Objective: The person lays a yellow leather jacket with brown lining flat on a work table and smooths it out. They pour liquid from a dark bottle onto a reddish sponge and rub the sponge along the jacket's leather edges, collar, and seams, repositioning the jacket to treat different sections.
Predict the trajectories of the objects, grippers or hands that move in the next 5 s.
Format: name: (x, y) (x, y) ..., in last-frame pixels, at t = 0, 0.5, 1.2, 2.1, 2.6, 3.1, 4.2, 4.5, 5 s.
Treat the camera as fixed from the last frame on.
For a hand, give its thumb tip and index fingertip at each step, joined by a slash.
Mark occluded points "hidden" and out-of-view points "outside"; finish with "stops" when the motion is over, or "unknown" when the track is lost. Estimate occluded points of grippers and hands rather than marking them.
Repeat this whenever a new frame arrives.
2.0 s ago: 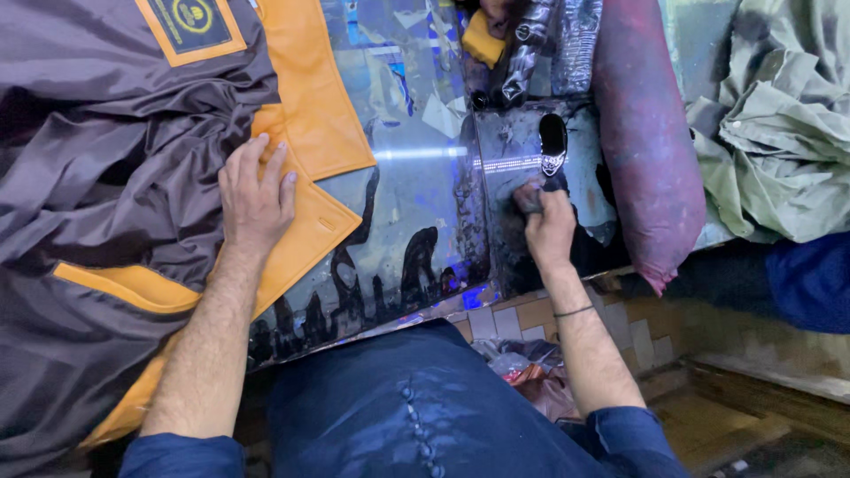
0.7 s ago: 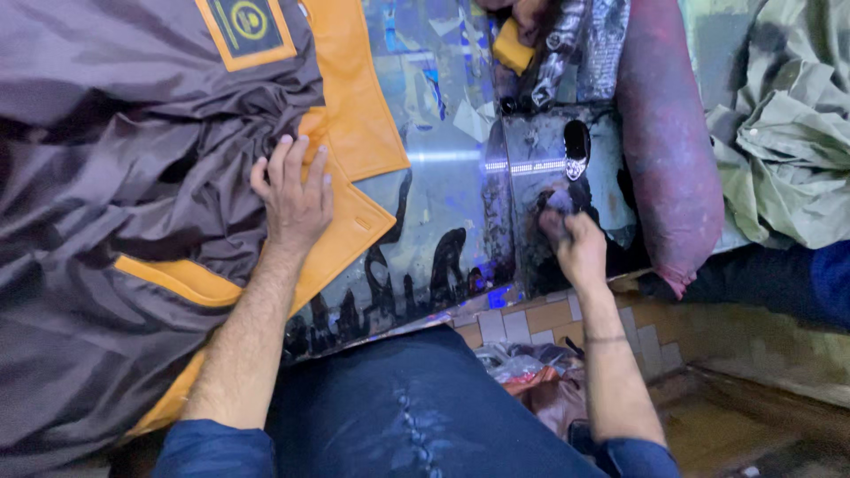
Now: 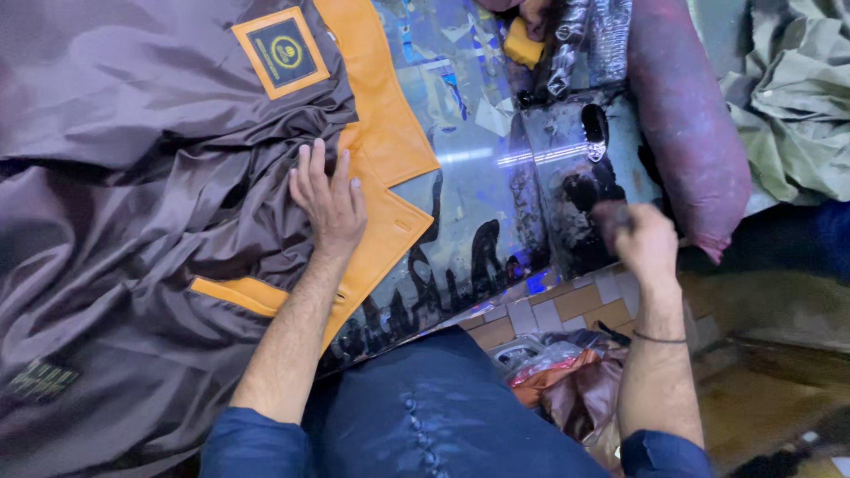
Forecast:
yellow leather jacket with brown lining: (166, 206) (146, 193) (150, 186) (156, 186) (149, 186) (152, 189) stops
reddish sponge: (610, 220) (594, 211) (348, 262) (420, 232) (429, 208) (415, 215) (331, 213) (334, 216) (331, 185)
left hand: (353, 181)/(343, 151) (335, 169)/(308, 153) (317, 159)/(310, 155) (314, 158)/(309, 156) (311, 202)/(303, 197) (311, 195)/(303, 194) (304, 175)/(317, 155) (305, 175)/(317, 153) (304, 169)/(314, 147)
right hand: (620, 226)/(620, 218) (587, 228)/(587, 222) (373, 259)/(355, 228) (435, 251)/(419, 227) (430, 236)/(415, 219) (426, 233)/(411, 215) (350, 203)/(334, 193) (356, 214)/(335, 203) (343, 195)/(330, 184)

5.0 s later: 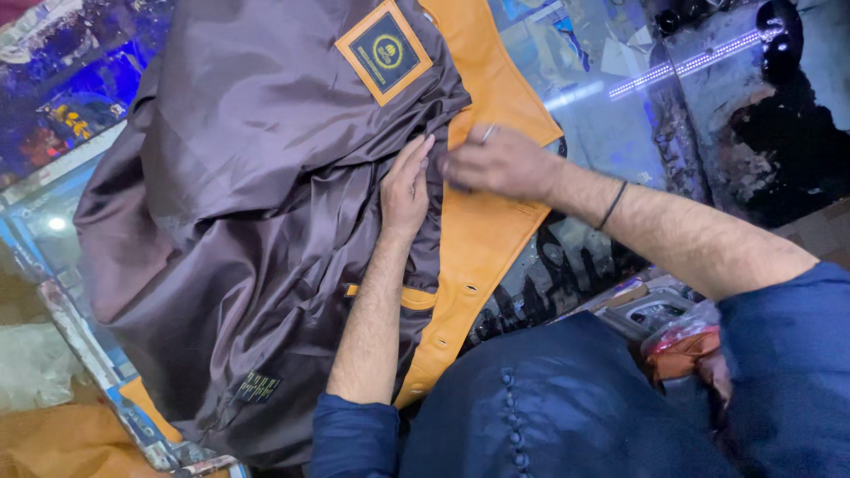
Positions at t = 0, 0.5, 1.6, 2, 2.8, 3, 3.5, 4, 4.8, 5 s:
yellow leather jacket with brown lining: (292, 206) (292, 202) (302, 188) (306, 188) (304, 183) (301, 186) (297, 190) (286, 203) (293, 223) (296, 223)
reddish sponge: (453, 173) (482, 131) (457, 187) (484, 201) (495, 263) (485, 281) (466, 235) (516, 90) (502, 123) (463, 137)
left hand: (422, 159)/(429, 135) (430, 244)/(406, 227) (412, 223)/(407, 226) (415, 225)/(409, 229) (414, 230)/(408, 234) (412, 231)/(406, 235) (411, 233)/(405, 239) (415, 227)/(403, 227) (431, 125)/(421, 116) (430, 128)/(423, 112)
right hand: (466, 181)/(452, 172) (502, 148)/(484, 131) (465, 222)/(451, 205) (487, 234)/(468, 223) (507, 275)/(486, 262) (510, 279)/(492, 269) (479, 235)/(461, 221) (530, 116)/(509, 99) (494, 129)/(499, 111) (477, 132)/(480, 114)

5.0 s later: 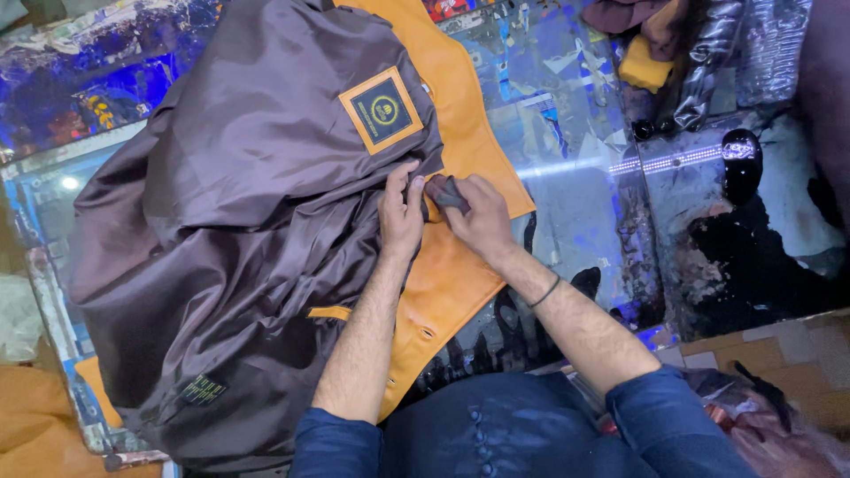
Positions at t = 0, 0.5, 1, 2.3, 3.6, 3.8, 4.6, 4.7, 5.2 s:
yellow leather jacket with brown lining: (286, 236) (293, 235) (281, 229) (324, 201) (324, 201) (324, 201) (313, 178) (309, 171) (298, 169)
reddish sponge: (445, 194) (449, 183) (553, 279) (753, 255) (714, 302) (771, 278) (705, 280) (679, 299) (704, 285)
left hand: (419, 179)/(415, 164) (416, 179)/(413, 159) (440, 170)/(418, 163) (456, 225)/(440, 198) (455, 197)/(442, 167) (456, 193)/(444, 163) (434, 151)/(435, 115) (433, 174)/(437, 143) (412, 268)/(400, 231)
right hand: (458, 193)/(464, 177) (453, 181)/(460, 169) (548, 274)/(558, 255) (767, 251)/(771, 248) (734, 299)/(733, 284) (761, 300)/(760, 285) (728, 297)/(727, 282) (704, 306)/(703, 291) (713, 295)/(722, 290)

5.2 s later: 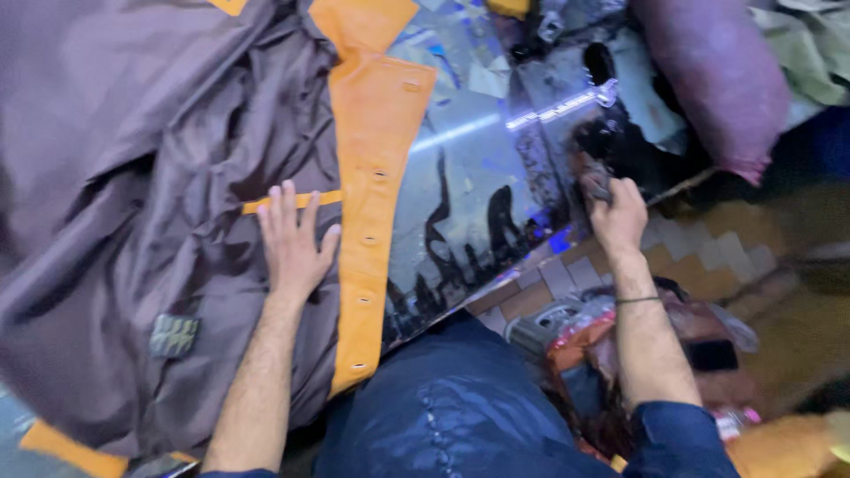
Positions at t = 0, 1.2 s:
reddish sponge: (595, 185) (521, 215)
left hand: (336, 231)/(313, 195) (512, 236)/(485, 193)
right hand: (603, 191)/(609, 185) (542, 218)/(546, 193)

